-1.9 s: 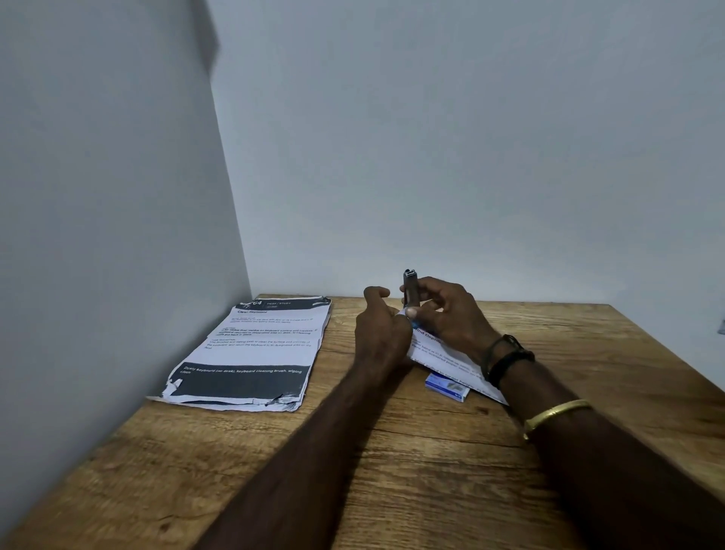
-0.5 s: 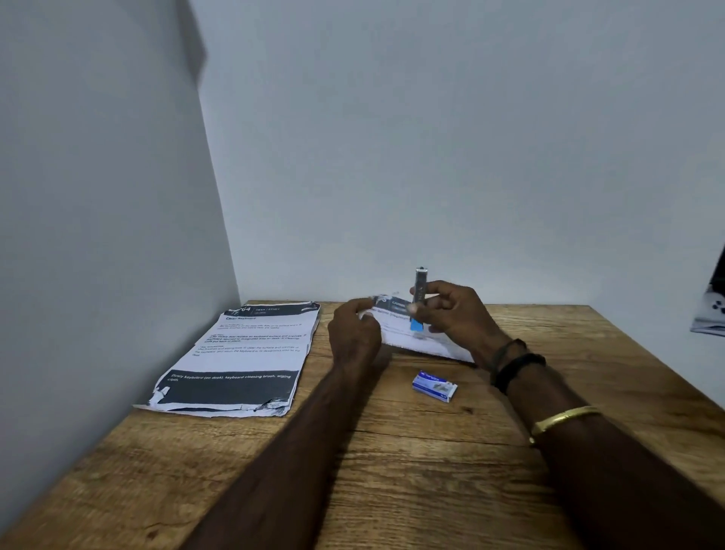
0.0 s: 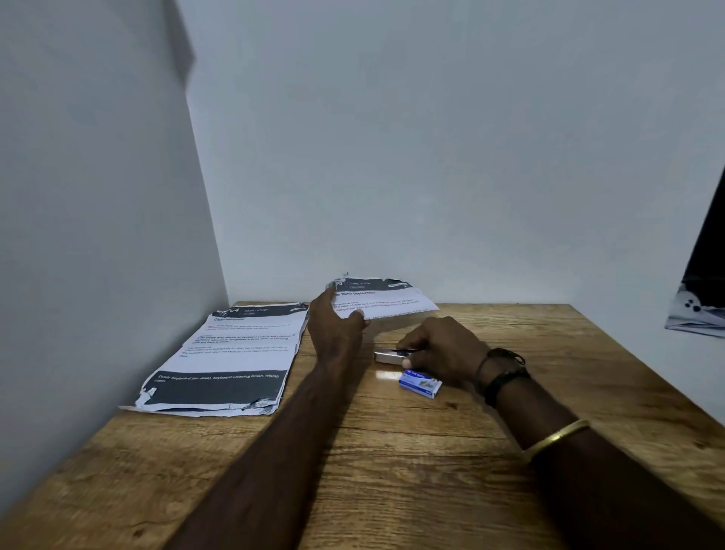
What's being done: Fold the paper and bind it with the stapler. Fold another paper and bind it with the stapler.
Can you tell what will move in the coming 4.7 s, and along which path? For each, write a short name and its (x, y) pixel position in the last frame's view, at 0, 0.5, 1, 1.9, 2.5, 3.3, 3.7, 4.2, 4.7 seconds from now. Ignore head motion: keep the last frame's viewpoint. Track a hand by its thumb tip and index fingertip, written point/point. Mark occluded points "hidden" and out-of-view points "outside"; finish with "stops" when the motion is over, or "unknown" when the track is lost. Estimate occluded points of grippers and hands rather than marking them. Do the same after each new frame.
printed paper with torn dark header: (381, 298) (393, 299) (436, 296) (515, 318) (507, 314) (526, 317) stops
printed paper numbered 64: (230, 355) (230, 355) (230, 355) (230, 355) (230, 355) (230, 355) (230, 355) (247, 348) (246, 345)
left hand: (363, 314)/(332, 289) (375, 317)/(346, 291) (424, 311)/(397, 288) (501, 337)/(486, 324) (497, 328)/(477, 317) (368, 281)/(376, 277) (273, 307)/(278, 312) (251, 348)/(249, 348) (248, 348)/(250, 346)
right hand: (403, 364)/(394, 351) (427, 311)/(426, 294) (472, 308)/(471, 303) (536, 332)/(530, 333) (530, 321)/(524, 320) (379, 279)/(374, 282) (283, 313)/(279, 317) (279, 341)/(292, 328) (289, 329)/(290, 318)

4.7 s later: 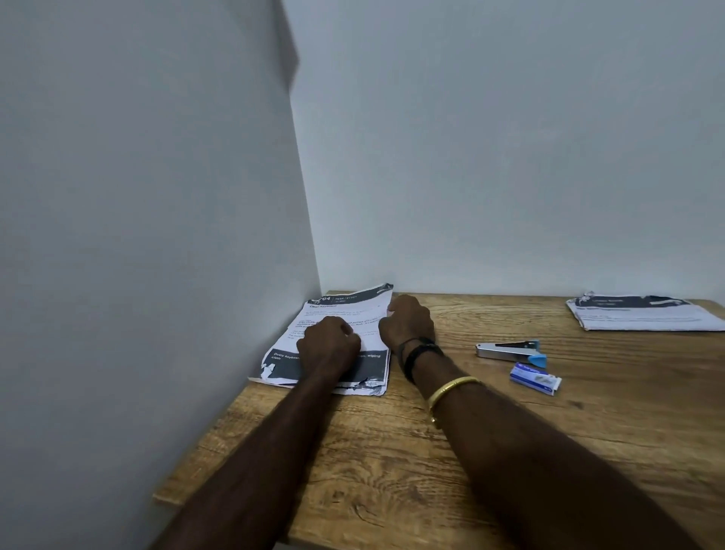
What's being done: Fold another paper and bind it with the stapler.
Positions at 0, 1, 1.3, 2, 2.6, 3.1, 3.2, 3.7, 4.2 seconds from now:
printed paper numbered 64: (342, 332) (384, 288) (420, 288) (469, 295) (501, 318) (504, 336) (505, 337) (507, 276) (493, 291)
left hand: (351, 334)/(351, 332) (368, 282)/(362, 274) (392, 281)/(368, 278) (428, 283)/(410, 278) (460, 315)/(467, 299) (455, 310)/(456, 296) (460, 306)/(459, 295) (454, 251)/(448, 252) (463, 309)/(458, 287)
right hand: (388, 318)/(387, 308) (437, 287)/(437, 285) (480, 290)/(479, 285) (537, 294)/(536, 290) (559, 324)/(555, 293) (564, 317)/(566, 303) (566, 311)/(568, 301) (597, 251)/(597, 250) (569, 293)/(571, 306)

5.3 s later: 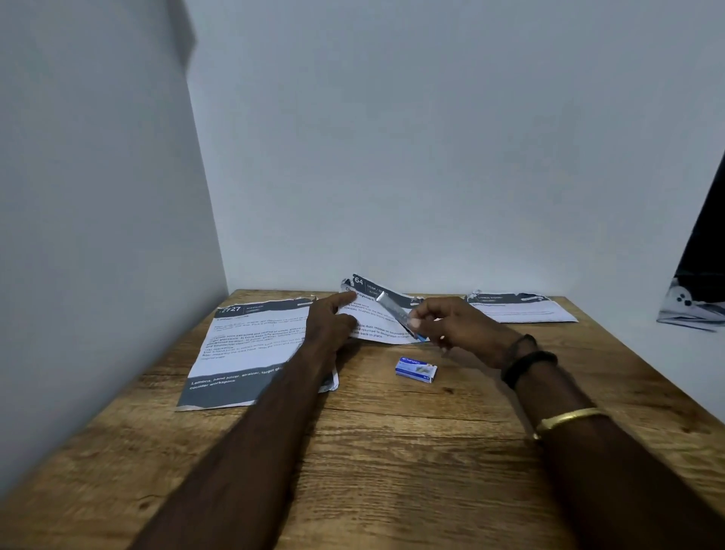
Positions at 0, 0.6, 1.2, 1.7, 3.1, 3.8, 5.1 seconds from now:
printed paper numbered 64: (377, 316) (392, 332) (396, 337) (399, 336) (374, 278) (458, 281) (499, 308)
silver and blue stapler: (400, 315) (350, 271) (350, 278) (358, 273) (401, 349) stops
left hand: (351, 328)/(352, 299) (358, 326)/(369, 315) (360, 323)/(366, 311) (364, 324)/(368, 312) (344, 299)/(332, 284) (430, 317)/(414, 291) (480, 302)/(471, 294)
right hand: (410, 324)/(412, 328) (361, 280)/(349, 272) (362, 285)/(354, 281) (366, 281)/(363, 281) (419, 298)/(424, 293) (492, 306)/(490, 293) (537, 311)/(530, 308)

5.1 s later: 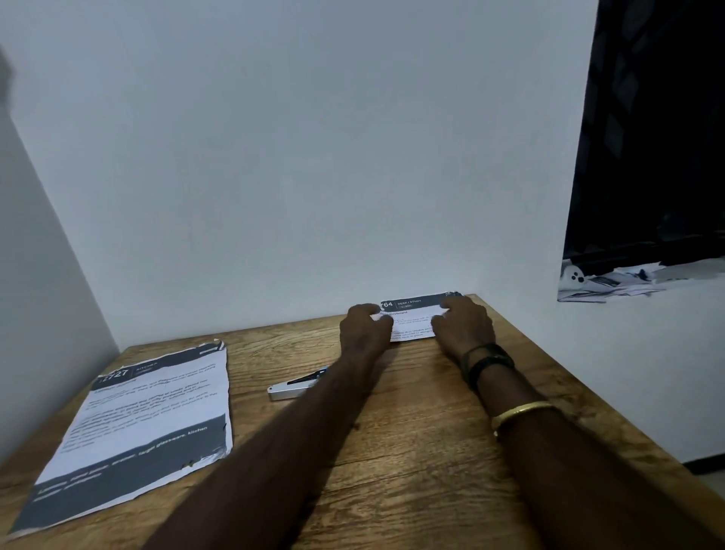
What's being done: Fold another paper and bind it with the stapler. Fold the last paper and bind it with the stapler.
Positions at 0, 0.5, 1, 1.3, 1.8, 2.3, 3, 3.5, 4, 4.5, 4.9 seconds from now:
printed paper numbered 64: (413, 318) (438, 315) stops
printed paper numbered 727: (145, 422) (145, 422) (145, 422) (145, 422) (166, 417) (164, 416) (222, 368) (313, 365) (304, 383) (305, 379) (314, 365)
left hand: (386, 319)/(379, 311) (339, 304)/(339, 297) (232, 339)/(235, 335) (163, 373)/(166, 376) (127, 406)/(134, 393) (128, 408)/(131, 394) (171, 365)/(168, 360) (257, 355)/(256, 342) (294, 330)/(292, 320) (301, 325)/(298, 325) (260, 323)/(258, 330)
right hand: (442, 318)/(436, 315) (361, 305)/(358, 296) (252, 342)/(248, 331) (221, 371)/(212, 363) (223, 381)/(237, 366) (221, 379)/(232, 366) (294, 342)/(289, 346) (363, 332)/(359, 309) (340, 325)/(338, 327) (339, 317)/(336, 317) (356, 305)/(354, 308)

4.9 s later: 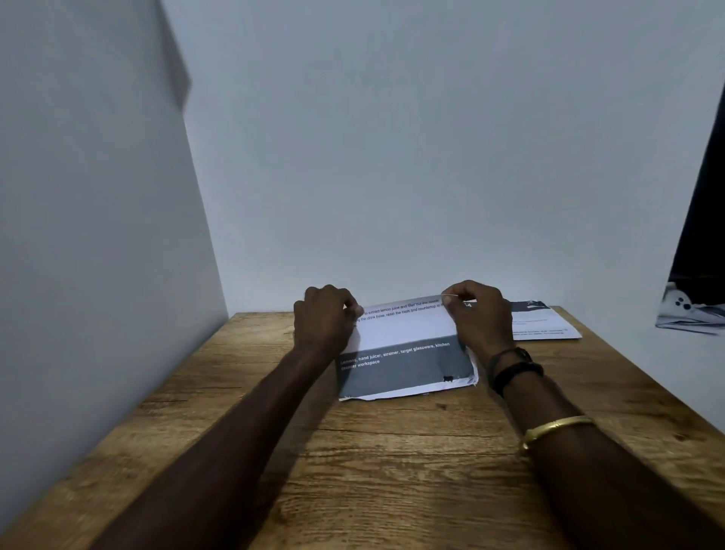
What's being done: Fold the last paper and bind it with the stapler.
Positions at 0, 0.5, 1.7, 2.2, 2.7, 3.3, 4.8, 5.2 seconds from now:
printed paper numbered 727: (404, 346) (387, 294) (366, 328) (369, 337) (377, 348) (371, 347) (349, 323) (353, 321)
silver and blue stapler: (383, 370) (383, 370) (387, 363) (386, 359) (367, 289) (348, 285) (371, 340) (377, 367)
left hand: (358, 303)/(354, 309) (328, 256)/(327, 283) (344, 338)/(336, 317) (352, 339)/(348, 321) (352, 335)/(351, 319) (351, 334)/(350, 313) (336, 326)/(323, 309) (335, 324)/(319, 309)
right hand: (447, 298)/(445, 300) (443, 275)/(439, 274) (401, 364)/(395, 353) (399, 358)/(394, 352) (374, 298)/(371, 302) (358, 295)/(359, 294) (390, 347)/(388, 337) (394, 370)/(389, 360)

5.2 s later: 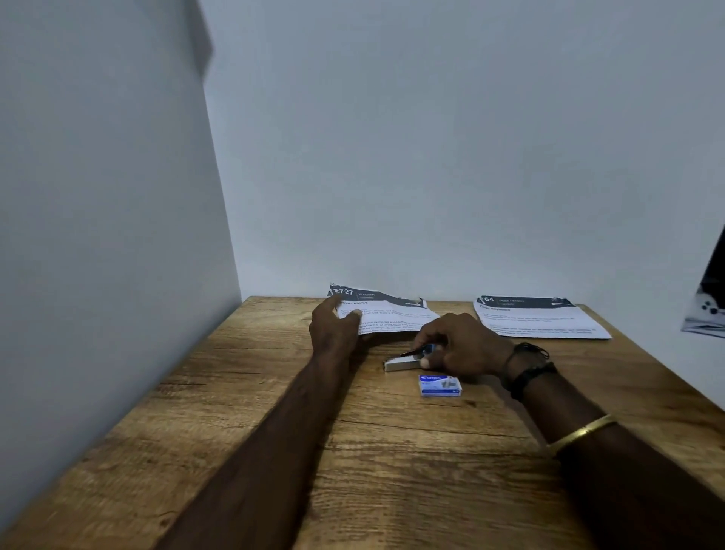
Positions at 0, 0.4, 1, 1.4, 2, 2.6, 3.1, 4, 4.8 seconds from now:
printed paper numbered 727: (382, 311) (394, 305) (473, 287) (527, 301) (531, 315) (524, 317) (547, 321) stops
silver and blue stapler: (409, 359) (426, 357) (426, 357) (426, 357) (426, 357) (426, 357) (426, 357) (411, 355) (419, 354)
small blue staple box: (439, 386) (439, 386) (439, 386) (439, 386) (439, 386) (439, 386) (439, 386) (441, 364) (447, 353)
left hand: (357, 313)/(340, 296) (365, 317)/(348, 301) (441, 318)/(422, 292) (480, 321)/(469, 296) (489, 329)/(486, 313) (497, 311)/(495, 308) (448, 340)/(444, 332) (399, 363)/(391, 356) (421, 360)/(393, 329)
right hand: (420, 363)/(414, 352) (432, 299)/(436, 288) (499, 305)/(502, 294) (557, 316)/(561, 306) (555, 328)/(561, 325) (536, 310)/(534, 296) (460, 342)/(457, 343) (454, 380)/(447, 363) (442, 358)/(455, 358)

